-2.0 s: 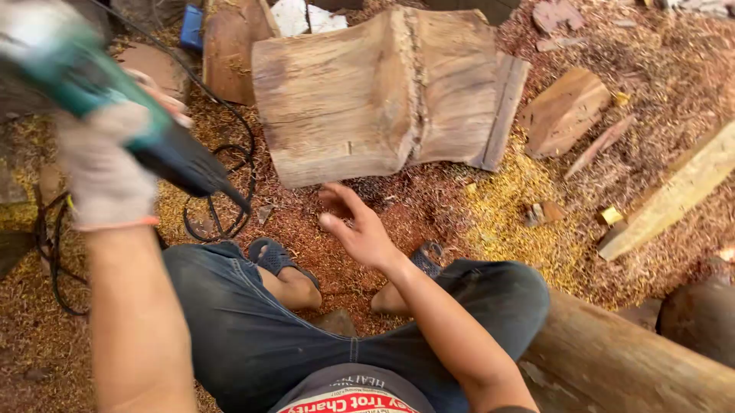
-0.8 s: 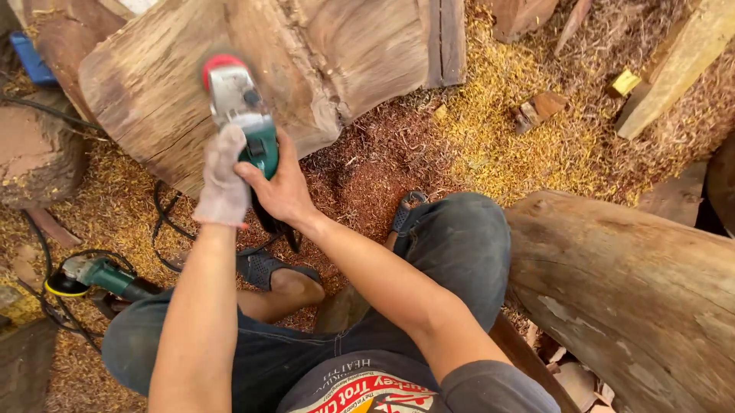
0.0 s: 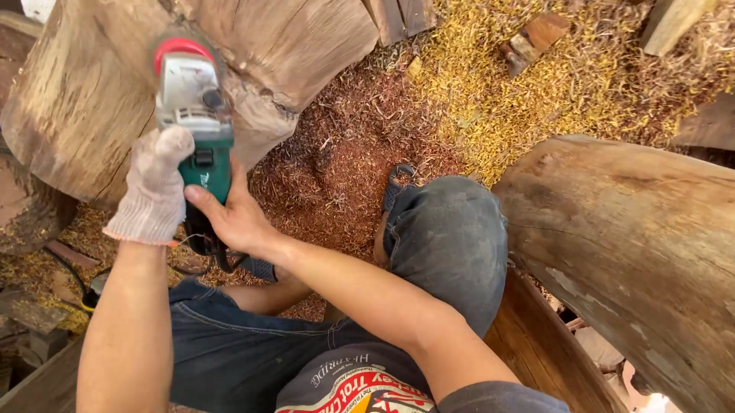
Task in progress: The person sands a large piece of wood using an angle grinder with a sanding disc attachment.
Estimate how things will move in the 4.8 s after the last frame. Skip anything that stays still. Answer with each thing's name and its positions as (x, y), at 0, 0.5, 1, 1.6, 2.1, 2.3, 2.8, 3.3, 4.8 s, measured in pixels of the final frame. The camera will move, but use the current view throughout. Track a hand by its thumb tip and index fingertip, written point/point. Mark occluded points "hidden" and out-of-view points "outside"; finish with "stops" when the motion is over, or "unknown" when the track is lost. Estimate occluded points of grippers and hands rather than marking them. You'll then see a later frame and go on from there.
teal angle grinder with red cup attachment: (203, 147) (209, 181) (252, 200) (241, 206) (232, 207) (230, 206) (169, 291) (174, 281) (173, 272)
left hand: (179, 140)/(199, 128) (198, 185)/(213, 157) (237, 201)/(241, 174) (223, 208)/(225, 185) (222, 219)/(225, 191) (224, 231)/(222, 206) (143, 309)/(150, 282) (161, 299)/(167, 280) (168, 287)/(187, 262)
right hand: (192, 191)/(222, 148) (209, 216)/(238, 168) (237, 231)/(255, 192) (230, 235)/(249, 195) (227, 232)/(243, 191) (242, 229)/(259, 194) (177, 312)/(185, 268) (196, 299)/(193, 256) (190, 297)/(188, 259)

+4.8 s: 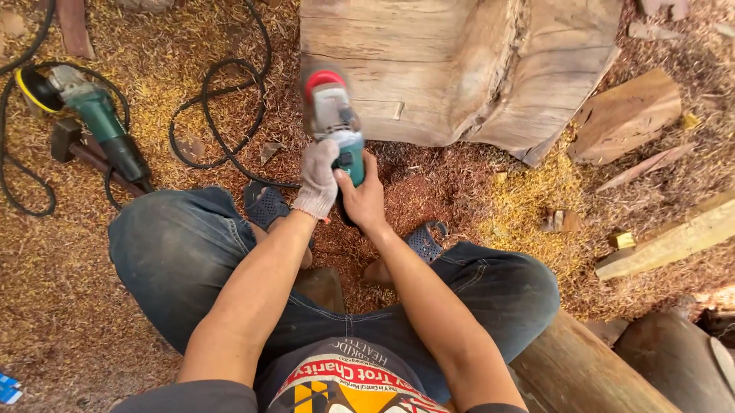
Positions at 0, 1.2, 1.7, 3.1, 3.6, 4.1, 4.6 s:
teal angle grinder with red cup attachment: (343, 145) (356, 169) (356, 144) (386, 100) (396, 89) (423, 125) (399, 142)
left hand: (334, 149)/(347, 149) (342, 176)/(359, 167) (339, 147)/(360, 137) (361, 88)/(385, 85) (374, 71)/(397, 92) (424, 112)/(428, 102) (394, 132)/(398, 132)
right hand: (336, 171)/(358, 150) (349, 198)/(375, 168) (349, 172)/(375, 142) (390, 127)/(408, 110) (396, 111)/(414, 95) (420, 153)/(427, 141) (385, 168)/(407, 151)

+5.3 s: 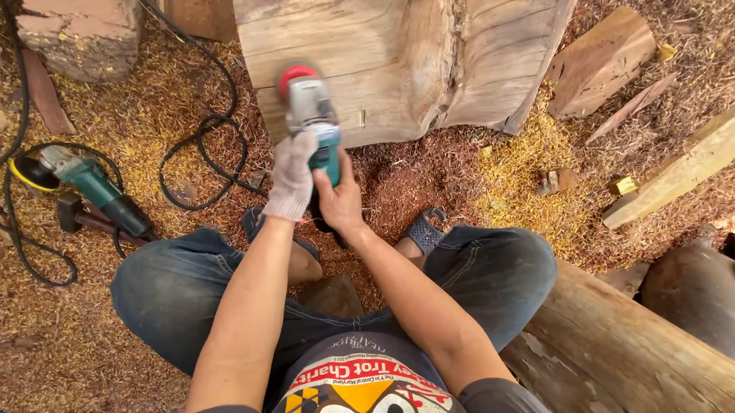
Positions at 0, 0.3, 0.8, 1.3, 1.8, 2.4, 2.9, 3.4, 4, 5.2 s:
teal angle grinder with red cup attachment: (320, 140) (315, 157) (291, 158) (342, 143) (394, 37) (414, 3) (419, 4) outside (386, 30) (498, 37)
left hand: (311, 141)/(323, 140) (304, 160)/(316, 154) (266, 157)/(288, 148) (316, 136)/(337, 130) (385, 10)/(386, 11) outside outside outside (381, 0)/(381, 6) (515, 4)/(487, 43)
right hand: (315, 171)/(336, 145) (311, 186)/(335, 158) (290, 187)/(316, 151) (341, 169)/(365, 142) (383, 63)/(408, 57) (409, 14)/(412, 30) (421, 2)/(426, 17) (422, 7)/(421, 14) (378, 47)/(388, 53) (498, 46)/(477, 58)

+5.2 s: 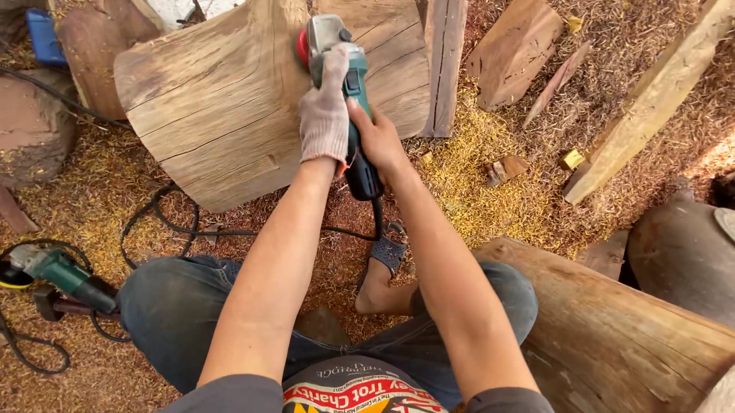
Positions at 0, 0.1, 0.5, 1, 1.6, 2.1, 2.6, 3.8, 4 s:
teal angle grinder with red cup attachment: (351, 89) (362, 99) (398, 149) (412, 102) (429, 143) (428, 178) (445, 82) (453, 76) (409, 58)
left hand: (343, 64)/(347, 94) (345, 69)/(357, 98) (393, 140)/(392, 138) (404, 78)/(407, 96) (438, 128)/(430, 133) (447, 166)/(435, 167) (442, 49)/(440, 86) (431, 43)/(448, 80) (385, 30)/(403, 60)
right hand: (352, 102)/(346, 109) (363, 114)/(362, 121) (394, 170)/(395, 159) (412, 120)/(403, 120) (429, 165)/(420, 158) (428, 197)/(416, 189) (443, 100)/(433, 102) (450, 88)/(447, 92) (411, 73)/(410, 80)

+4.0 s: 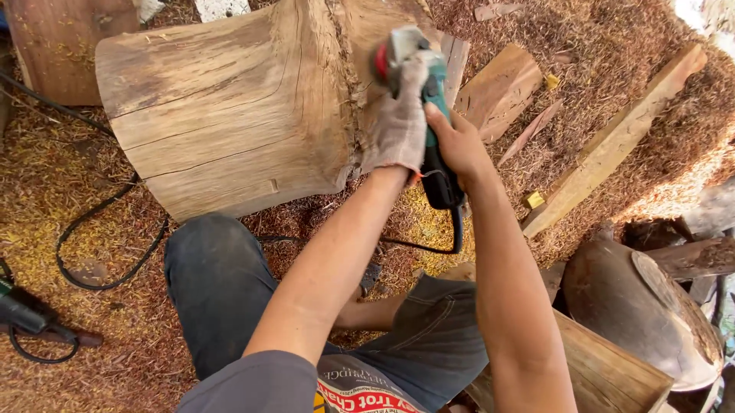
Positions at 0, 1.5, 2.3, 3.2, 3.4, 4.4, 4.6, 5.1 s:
teal angle grinder with red cup attachment: (430, 94) (433, 168) (411, 142) (382, 122) (375, 110) (463, 89) (455, 68) (288, 105)
left hand: (420, 66)/(422, 95) (430, 156)/(428, 178) (406, 125)/(388, 120) (372, 98)/(373, 106) (366, 87)/(373, 109) (461, 58)/(457, 92) (456, 34)/(453, 75) (287, 79)/(299, 85)
right hand: (431, 107)/(423, 113) (433, 186)/(426, 180) (410, 163)/(408, 151) (383, 139)/(378, 137) (376, 128)/(371, 127) (465, 101)/(449, 109) (455, 77)/(441, 90) (281, 128)/(290, 122)

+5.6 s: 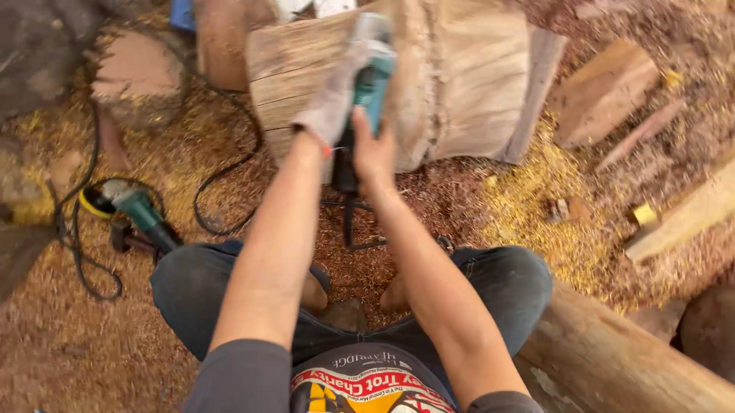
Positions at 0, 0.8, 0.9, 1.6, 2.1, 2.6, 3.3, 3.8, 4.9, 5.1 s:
teal angle grinder with red cup attachment: (367, 86) (245, 107) (244, 98) (205, 105) (188, 128) (270, 98) (290, 102) (309, 78) (328, 62) (265, 73)
left hand: (366, 54)/(378, 50) (225, 79)/(250, 95) (223, 70)/(251, 89) (184, 77)/(211, 76) (156, 98)/(177, 93) (262, 72)/(277, 70) (278, 70)/(288, 64) (329, 48)/(334, 43) (329, 28)/(335, 33) (252, 25)/(268, 30)
right hand: (360, 109)/(368, 111) (235, 141)/(257, 136) (236, 128)/(252, 124) (196, 143)/(229, 128) (169, 167)/(220, 139) (251, 134)/(273, 127) (275, 137)/(303, 129) (302, 110)/(321, 113) (320, 88)/(327, 98) (256, 99)/(280, 105)

